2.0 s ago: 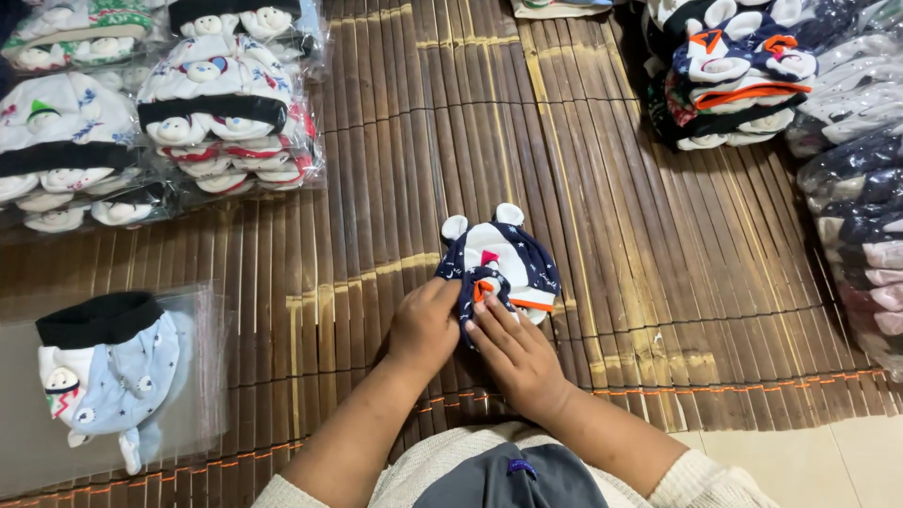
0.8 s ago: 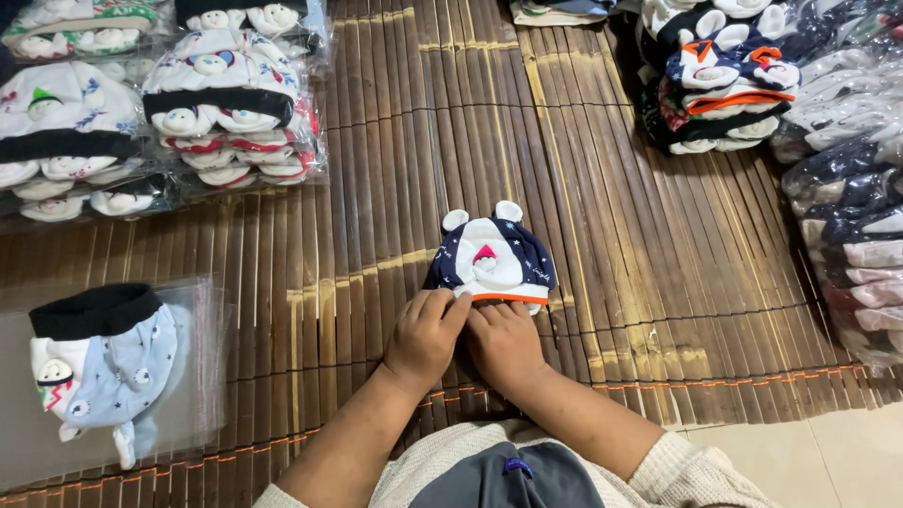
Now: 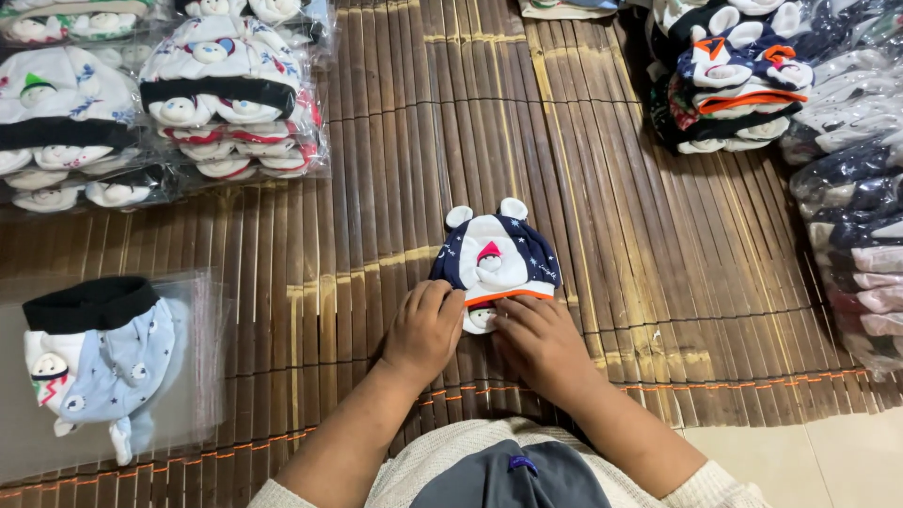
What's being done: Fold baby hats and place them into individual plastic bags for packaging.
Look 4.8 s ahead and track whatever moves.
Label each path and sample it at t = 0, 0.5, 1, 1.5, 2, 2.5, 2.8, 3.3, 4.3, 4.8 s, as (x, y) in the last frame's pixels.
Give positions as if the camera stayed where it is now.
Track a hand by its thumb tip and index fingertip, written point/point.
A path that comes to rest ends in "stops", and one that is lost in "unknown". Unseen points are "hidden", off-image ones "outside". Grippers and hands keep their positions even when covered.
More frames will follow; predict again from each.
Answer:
left hand: (462, 301)/(463, 293) (462, 307)/(470, 303) (463, 308)/(467, 310) (454, 305)/(462, 304) (456, 316)/(441, 281) (440, 299)/(451, 282) (450, 302)/(455, 300) (439, 307)/(454, 306) (450, 315)/(455, 300) (483, 283)/(486, 238)
right hand: (490, 332)/(489, 316) (483, 324)/(472, 308) (555, 298)/(548, 279) (548, 305)/(543, 295) (538, 297)/(541, 286) (534, 302)/(536, 295) (538, 308)/(536, 298) (551, 311)/(542, 303) (545, 315)/(546, 306) (491, 278)/(491, 240)

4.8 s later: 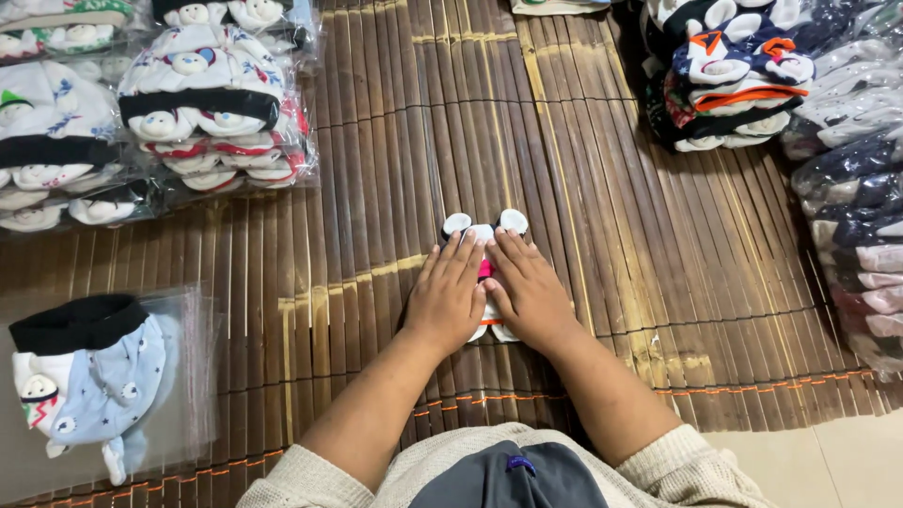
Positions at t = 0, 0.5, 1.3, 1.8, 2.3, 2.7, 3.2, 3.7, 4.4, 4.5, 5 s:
navy and white baby hat with ears: (485, 270) (484, 270) (484, 276) (492, 271) (511, 274) (511, 274) (511, 274) (511, 274) (511, 274) (511, 274) (502, 277)
clear plastic bag: hidden hidden hidden hidden (67, 400) (69, 392) (123, 381) (209, 343) (306, 331) (313, 332) (331, 343)
light blue baby hat with black cuff: (88, 373) (88, 373) (83, 375) (75, 368) (81, 367) (98, 355) (103, 353) (125, 344) (123, 348) (127, 345) (140, 355)
left hand: (480, 287)/(482, 242) (476, 294)/(461, 242) (200, 397)/(161, 368) (170, 388)/(164, 363) (196, 384)/(191, 357) (205, 375)/(203, 353) (197, 370)/(168, 342) (192, 377)/(159, 344) (200, 375)/(160, 346) (194, 383)/(156, 347) (325, 354)/(292, 312)
right hand: (488, 282)/(488, 244) (482, 289)/(488, 243) (489, 289)/(490, 248) (487, 283)/(494, 244) (217, 381)/(191, 329) (219, 348)/(201, 344) (263, 311)/(247, 314) (328, 291)/(326, 286) (428, 304)/(410, 277) (428, 309)/(410, 279) (527, 273)/(544, 251)

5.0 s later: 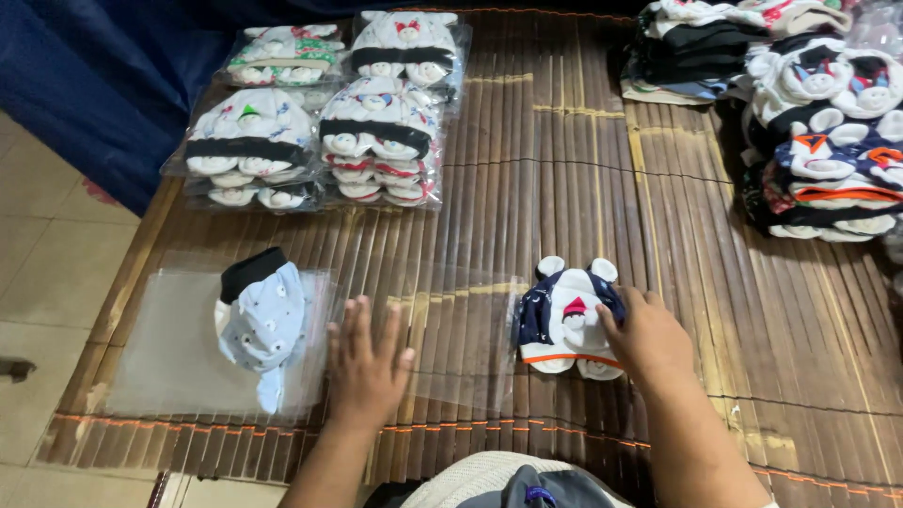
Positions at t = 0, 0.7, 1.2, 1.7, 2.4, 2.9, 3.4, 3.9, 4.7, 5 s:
navy and white baby hat with ears: (570, 317) (559, 322) (559, 321) (591, 295) (570, 293) (566, 280) (567, 293) (566, 290) (572, 290) (607, 286)
clear plastic bag: (416, 339) (420, 321) (423, 305) (438, 280) (450, 271) (447, 276) (446, 281) (450, 274) (438, 284) (447, 283)
small navy and white baby bootie: (552, 365) (542, 367) (550, 367) (596, 334) hidden hidden hidden hidden hidden hidden
left hand: (409, 348)/(391, 303) (501, 351)/(491, 302) (506, 349)/(492, 297) (522, 329)/(505, 279) (575, 321)/(585, 305) (564, 331)/(568, 320) (560, 329)/(558, 328) (561, 321)/(558, 322) (503, 349)/(496, 324) (504, 337)/(507, 330)
right hand: (602, 310)/(621, 293) (587, 336)/(607, 321) (586, 330)/(597, 295) (621, 291)/(622, 250) (615, 288)/(614, 251) (594, 308)/(596, 274) (595, 341)/(583, 312) (583, 337)/(578, 304) (603, 329)/(610, 292) (642, 323)/(653, 284)

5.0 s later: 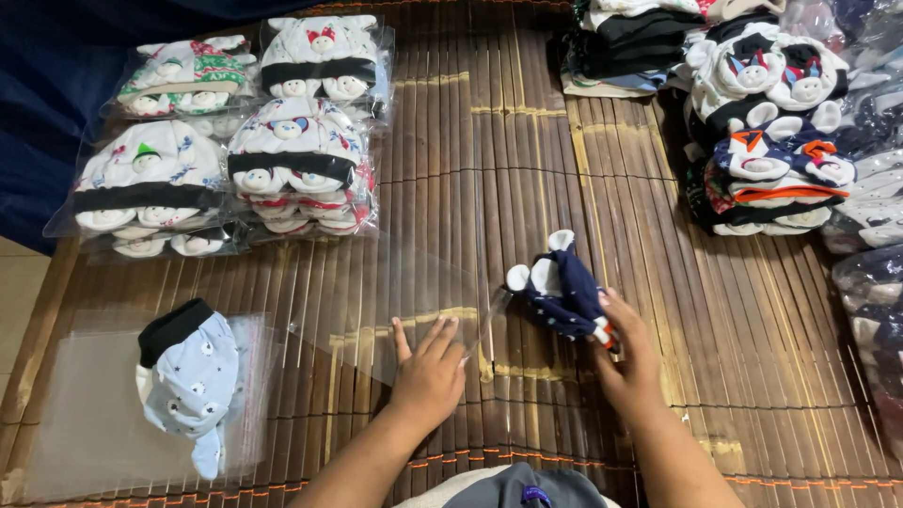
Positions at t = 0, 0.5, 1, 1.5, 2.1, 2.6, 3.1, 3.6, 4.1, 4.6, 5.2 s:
navy and white baby hat with ears: (563, 294) (637, 289) (602, 310) (558, 370) (553, 326) (527, 330) (533, 302) (528, 269) (506, 262) (499, 262) (498, 266)
clear plastic bag: (392, 313) (415, 302) (419, 298) (427, 292) (431, 290) (425, 292) (454, 265) (503, 234) (499, 245) (496, 243) (493, 259)
left hand: (457, 363)/(460, 356) (479, 339)/(479, 337) (469, 337)/(474, 309) (483, 349)/(487, 309) (492, 346)/(504, 314) (494, 347)/(490, 339) (524, 296)/(519, 290) (525, 291)/(527, 283) (537, 308)/(544, 285) (541, 319)/(558, 290) (527, 335)/(529, 294)
right hand: (594, 341)/(601, 302) (663, 345)/(689, 308) (639, 365)/(647, 319) (606, 400)/(590, 356) (576, 359)/(590, 325) (549, 370)/(559, 336) (550, 339)/(562, 307) (547, 309)/(570, 287) (525, 319)/(532, 286) (533, 304)/(533, 279) (521, 320)/(539, 288)

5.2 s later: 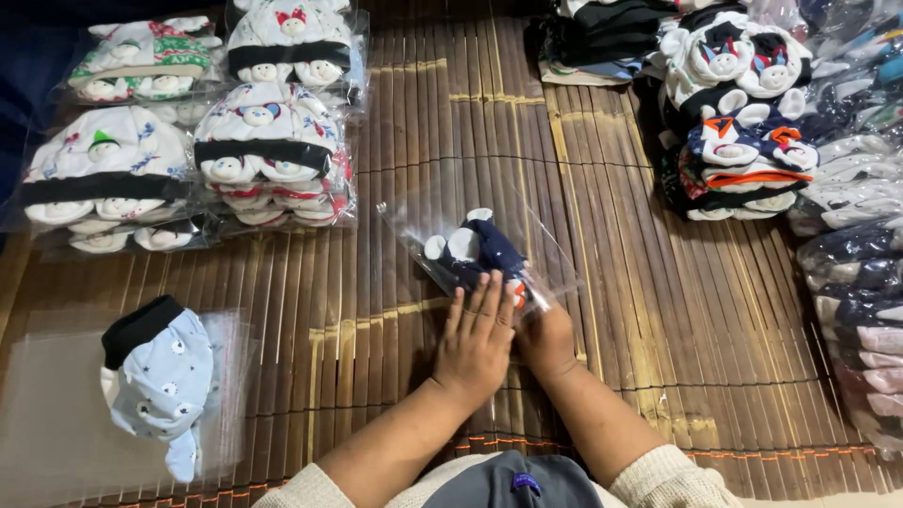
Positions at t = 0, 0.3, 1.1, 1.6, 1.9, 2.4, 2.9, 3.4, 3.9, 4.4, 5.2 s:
navy and white baby hat with ears: (481, 258) (488, 261) (486, 269) (484, 264) (472, 255) (464, 257) (456, 259) (460, 256) (464, 258) (485, 279) (485, 282)
clear plastic bag: (477, 251) (489, 267) (496, 276) (496, 273) (484, 271) (480, 271) (471, 273) (471, 273) (472, 275) (489, 309) (489, 313)
small navy and white baby bootie: hidden hidden hidden hidden hidden hidden hidden (469, 300) (467, 304) (468, 326) (464, 329)
left hand: (512, 329)/(514, 287) (535, 353)/(534, 307) (535, 366)/(535, 317) (529, 372)/(540, 331) (530, 374)/(541, 334) (521, 379)/(533, 334) (515, 386)/(525, 342) (434, 330)/(405, 294) (435, 327)/(402, 287) (426, 326)/(412, 292) (425, 345)/(426, 339)
right hand: (505, 312)/(523, 280) (515, 297)/(525, 266) (518, 334)/(512, 299) (480, 315)/(467, 286) (463, 313)/(453, 276) (467, 320)/(448, 290) (483, 342)/(467, 300) (587, 272)/(585, 268) (548, 286)/(552, 283) (564, 315)/(562, 317) (560, 338)/(559, 338)

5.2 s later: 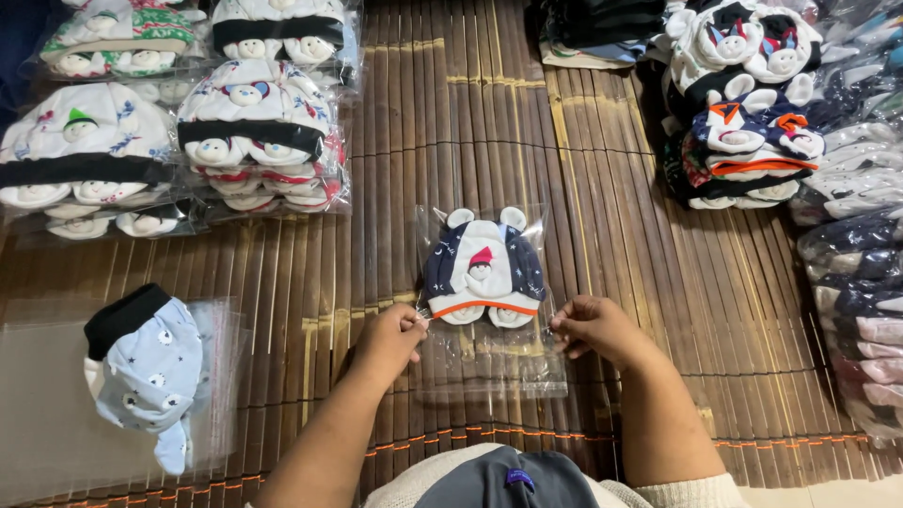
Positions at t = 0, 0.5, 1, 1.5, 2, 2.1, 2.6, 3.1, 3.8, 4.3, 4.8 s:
clear plastic bag: (487, 299) (487, 299) (485, 294) (486, 288) (487, 289) (487, 288) (489, 268) (487, 261) (486, 259) (486, 259) (493, 269)
left hand: (421, 331)/(423, 325) (422, 330)/(421, 327) (424, 329)/(423, 324) (416, 314)/(423, 311) (417, 314)/(422, 312) (417, 315)/(422, 314) (422, 315)/(423, 316) (423, 311)/(426, 311) (422, 317)/(421, 308) (424, 318)/(421, 306) (424, 318)/(420, 314)
right hand: (557, 325)/(556, 325) (552, 329)/(550, 327) (551, 330)/(550, 327) (558, 314)/(555, 312) (561, 314)/(557, 313) (560, 312)/(556, 313) (573, 314)/(574, 312) (553, 320)/(555, 312) (563, 305)/(567, 309) (556, 304)/(560, 307) (558, 322)/(566, 324)

